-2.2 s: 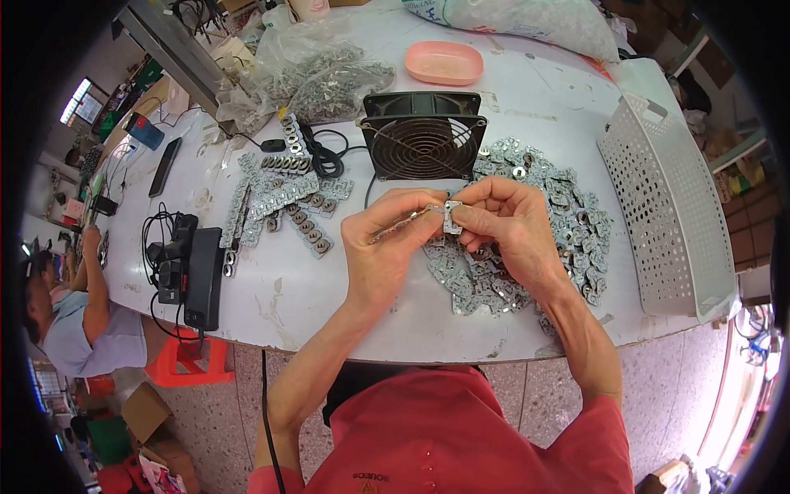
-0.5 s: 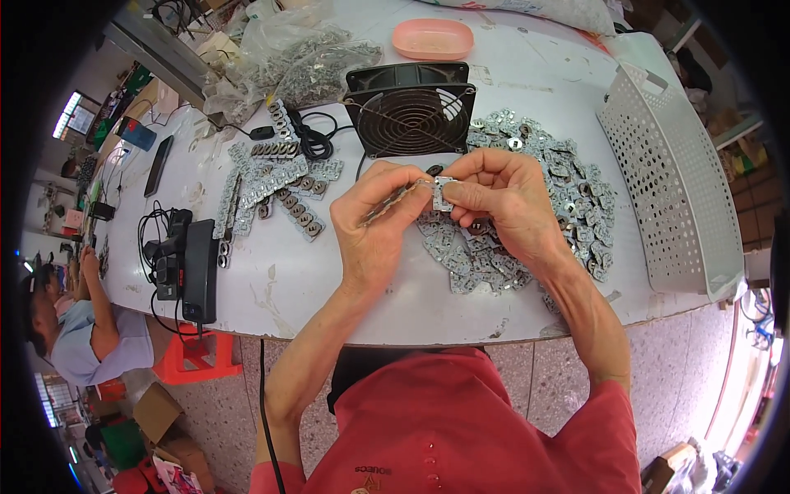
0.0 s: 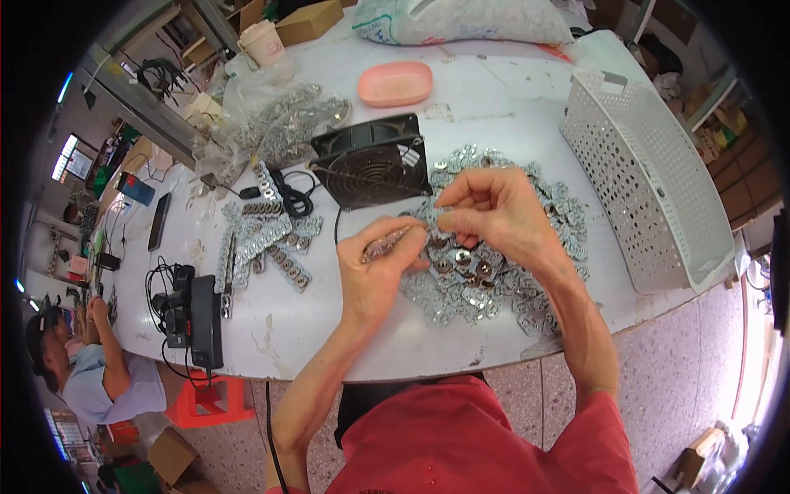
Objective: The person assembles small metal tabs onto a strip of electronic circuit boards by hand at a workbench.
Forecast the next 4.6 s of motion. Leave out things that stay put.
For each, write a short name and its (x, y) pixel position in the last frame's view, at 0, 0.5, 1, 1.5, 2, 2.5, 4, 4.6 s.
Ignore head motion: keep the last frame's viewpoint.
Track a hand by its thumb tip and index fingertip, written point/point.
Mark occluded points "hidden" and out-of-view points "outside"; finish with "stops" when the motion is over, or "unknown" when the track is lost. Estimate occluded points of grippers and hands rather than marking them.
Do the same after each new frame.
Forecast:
strip of small circuit boards: (390, 242) (444, 233) (381, 227) (386, 233) (388, 226) (383, 228) (395, 234) (388, 226)
small round metal tab: hidden (485, 157) (429, 216) (422, 227) (423, 219) (428, 223) (430, 226) (419, 217)
left hand: (418, 232)/(420, 227) (456, 230)/(459, 217) (408, 217)/(412, 203) (409, 224)/(412, 215) (412, 220)/(412, 204) (409, 222)/(412, 207) (414, 227)/(419, 209) (404, 220)/(409, 203)
right hand: (446, 220)/(445, 213) (490, 161)/(486, 154) (435, 216)/(429, 208) (427, 230)/(422, 222) (429, 218)/(427, 212) (438, 219)/(432, 210) (435, 217)/(430, 211) (427, 209)/(423, 203)

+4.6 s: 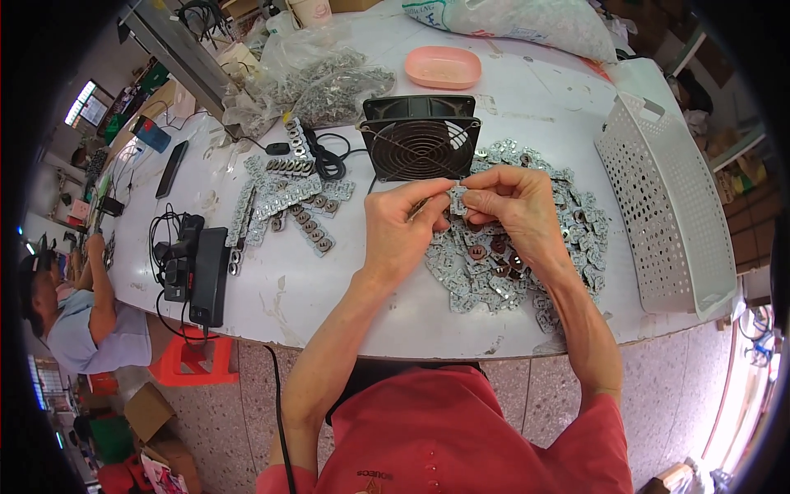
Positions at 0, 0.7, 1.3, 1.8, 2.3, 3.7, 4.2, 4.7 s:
strip of small circuit boards: (426, 204) (422, 200) (431, 205) (420, 201) (407, 192) stops

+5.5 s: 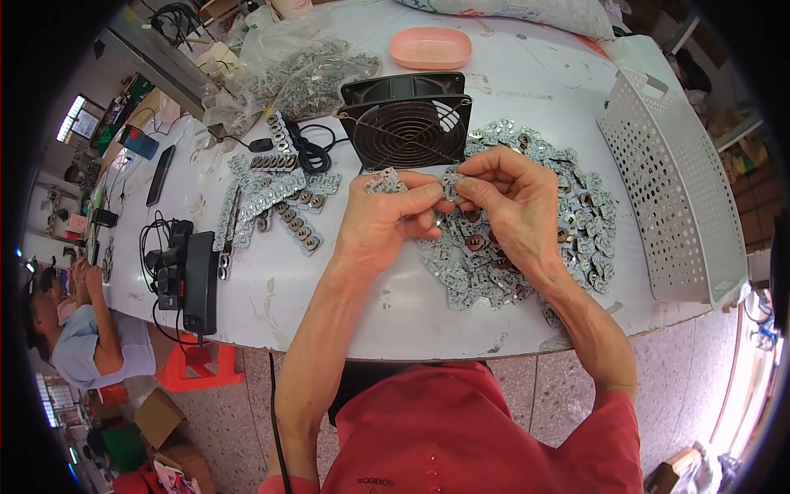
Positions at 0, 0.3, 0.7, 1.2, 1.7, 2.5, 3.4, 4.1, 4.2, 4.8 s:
strip of small circuit boards: (399, 184) (404, 186) (474, 174) (430, 184) (438, 181) (450, 173) (452, 173) (437, 175) (436, 174) (430, 172)
small round metal tab: hidden hidden (521, 132) (469, 176) (463, 191) (476, 181) (474, 178) (457, 182) (457, 181) (450, 178)
left hand: (435, 185)/(441, 187) (445, 184)/(445, 180) (519, 186)/(513, 179) (426, 123)/(481, 146) (433, 125)/(489, 142) (455, 160)/(454, 157) (452, 158)/(459, 160) (446, 170)/(447, 164) (445, 170)/(446, 164) (436, 168)/(438, 162)
right hand: (466, 184)/(463, 175) (468, 184)/(465, 178) (531, 130)/(527, 123) (480, 176)/(471, 165) (469, 189)/(464, 178) (489, 179)/(485, 166) (482, 175)/(474, 167) (465, 175)/(462, 170) (465, 176)/(461, 170) (456, 176)/(453, 170)

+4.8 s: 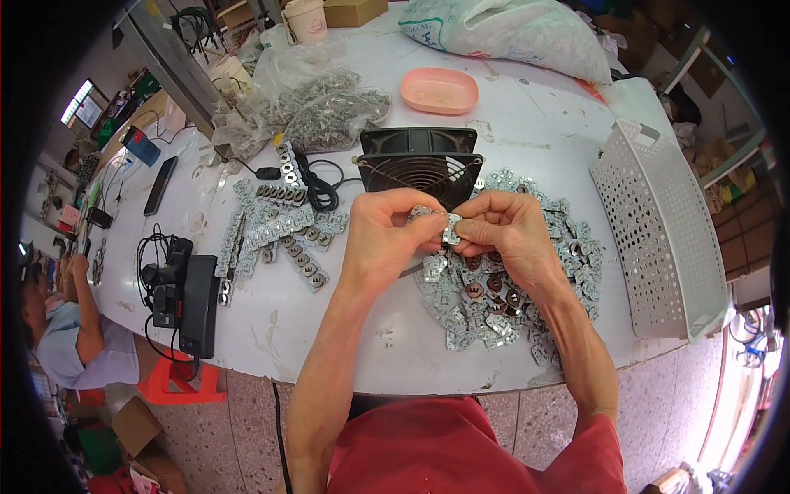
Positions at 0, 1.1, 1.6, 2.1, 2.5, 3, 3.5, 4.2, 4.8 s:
strip of small circuit boards: (436, 221) (445, 230) (442, 232) (491, 252) (459, 229) (459, 237) (466, 234) (463, 237) (440, 231)
small round metal tab: (453, 228) (463, 237) (474, 242) hidden hidden hidden hidden hidden hidden
small round metal tab: hidden hidden hidden (528, 203) (490, 230) (473, 245) (478, 237) (472, 237) (448, 234)
left hand: (442, 218)/(443, 213) (450, 231)/(453, 222) (461, 238)/(461, 233) (501, 262)/(499, 252) (459, 232)/(467, 215) (461, 238)/(463, 218) (456, 230)/(467, 212) (454, 231)/(462, 215) (427, 225)/(439, 215)
right hand: (459, 227)/(456, 220) (470, 233)/(467, 225) (484, 239)/(481, 230) (535, 204)/(532, 196) (499, 229)/(494, 220) (482, 244)/(476, 229) (486, 235)/(481, 224) (480, 234)/(476, 227) (454, 229)/(452, 225)

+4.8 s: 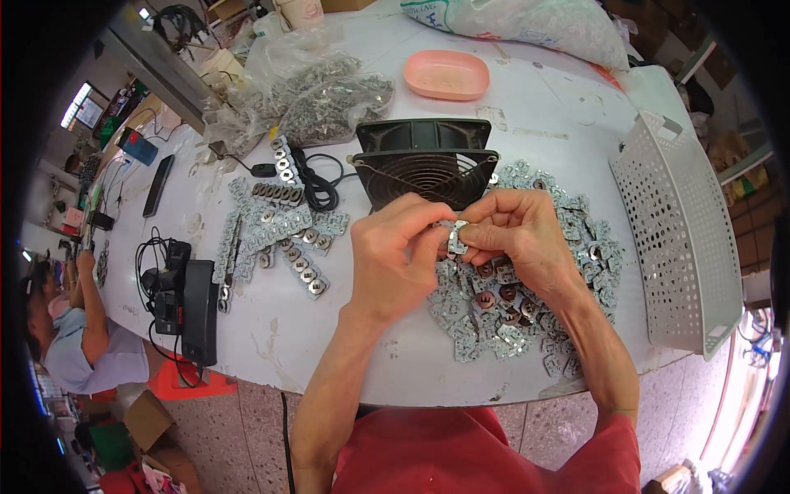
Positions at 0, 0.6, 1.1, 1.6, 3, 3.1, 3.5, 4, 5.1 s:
strip of small circuit boards: (449, 233) (454, 233) (455, 233) (456, 235) (466, 233) (468, 234) (494, 251) (468, 236) (481, 243)
small round metal tab: (458, 237) (461, 236) (463, 235) (462, 236) (478, 241) (480, 241) hidden hidden hidden
small round metal tab: hidden hidden hidden hidden hidden hidden (552, 203) (487, 239) (486, 243)
left hand: (435, 226)/(448, 217) (443, 226)/(453, 218) (441, 230)/(450, 224) (441, 226)/(452, 221) (466, 238)/(470, 233) (470, 243)/(473, 236) (490, 253)/(488, 244) (460, 232)/(470, 208) (466, 234)/(478, 214)

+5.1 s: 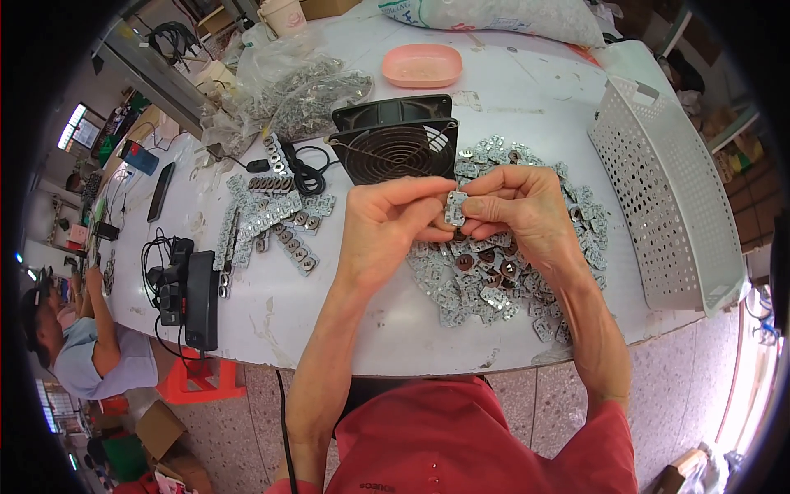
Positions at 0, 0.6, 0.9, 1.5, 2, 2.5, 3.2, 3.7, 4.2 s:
strip of small circuit boards: (456, 207) (435, 202) (446, 190) (457, 202) (460, 205) (451, 212) (441, 200) (445, 194) (451, 194)
small round metal tab: (460, 207) (437, 202) (449, 189) (460, 202) (463, 206) (453, 212) (444, 200) (447, 194) (453, 194)
left hand: (440, 200)/(450, 181) (422, 197)/(432, 186) (433, 202)/(437, 182) (446, 221)/(454, 185) (449, 221)/(456, 186) (434, 212)/(447, 193) (431, 208)/(436, 186) (436, 211)/(436, 178) (439, 208)/(439, 188)
right hand: (468, 203)/(465, 196) (445, 196)/(444, 191) (458, 185)/(457, 179) (469, 197)/(466, 190) (475, 198)/(471, 193) (462, 202)/(459, 198) (450, 190)/(449, 187) (457, 188)/(457, 183) (463, 187)/(461, 184)

